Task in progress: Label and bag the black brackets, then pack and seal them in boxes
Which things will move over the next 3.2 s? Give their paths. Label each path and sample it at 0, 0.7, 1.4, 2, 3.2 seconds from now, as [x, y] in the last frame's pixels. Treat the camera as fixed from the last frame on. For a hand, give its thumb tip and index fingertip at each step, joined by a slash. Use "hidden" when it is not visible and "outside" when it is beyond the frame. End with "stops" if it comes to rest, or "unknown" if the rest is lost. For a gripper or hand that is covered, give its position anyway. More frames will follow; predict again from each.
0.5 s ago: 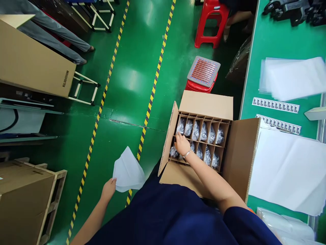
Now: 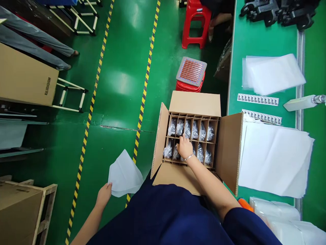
white foam sheets: [125, 176] [127, 170] [128, 170] [129, 172] [127, 178]
left hand: [111, 182]/[112, 188] [115, 175]/[115, 179] [116, 178]/[116, 183] [116, 179]/[117, 184] [115, 189]/[116, 194]
right hand: [179, 144]/[180, 138] [198, 144]/[200, 140] [205, 175]/[203, 168] [205, 170]/[201, 163] [181, 166]/[178, 161]

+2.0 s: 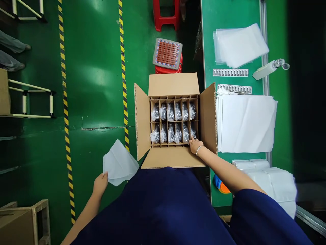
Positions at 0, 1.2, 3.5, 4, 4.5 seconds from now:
white foam sheets: [120, 164] [119, 170] [180, 117] [178, 125] [175, 123]
left hand: [107, 173]/[108, 177] [107, 182]/[109, 186] [156, 100]/[155, 102] unknown
right hand: [192, 146]/[189, 141] [170, 146]/[167, 144] [203, 122]/[201, 121] [183, 127]/[181, 117] [187, 118]/[192, 110]

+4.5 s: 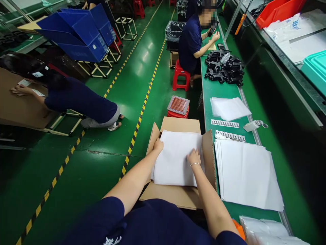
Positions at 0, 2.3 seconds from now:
white foam sheets: [178, 158] [181, 168]
left hand: [164, 141]/[161, 140] [159, 198]/[167, 196]
right hand: [189, 155]/[194, 148] [181, 199]/[182, 199]

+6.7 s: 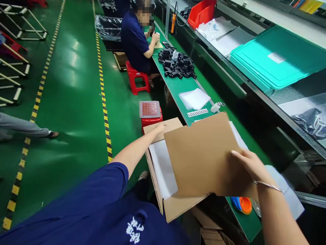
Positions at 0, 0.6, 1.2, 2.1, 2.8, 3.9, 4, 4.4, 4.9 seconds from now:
brown cardboard box: [172, 174] [172, 174] [172, 174] [180, 161] [164, 161] [177, 164] [176, 162] [163, 159] [168, 163]
flat cardboard pad: [204, 157] [173, 164] [165, 159] stops
right hand: [231, 152]/[229, 152] [187, 153]/[191, 144] [194, 165]/[200, 158] [188, 199]/[193, 202] [161, 189]/[162, 185] [190, 132]/[193, 135] [187, 132]/[191, 138] [182, 137]/[184, 142] [167, 154]/[173, 150]

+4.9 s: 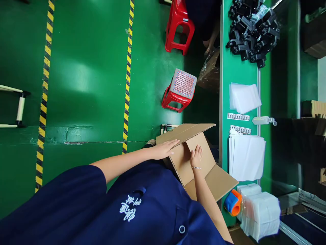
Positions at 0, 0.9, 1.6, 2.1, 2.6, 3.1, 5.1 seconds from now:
brown cardboard box: [194, 160] [194, 161] [189, 162] [187, 160] [195, 158] [187, 156] [190, 152]
left hand: [173, 152]/[179, 141] [181, 149]/[192, 137] [179, 159]/[186, 159] [179, 161]/[187, 164] [182, 164]/[182, 161] [184, 162]/[187, 164] [172, 141]/[171, 133]

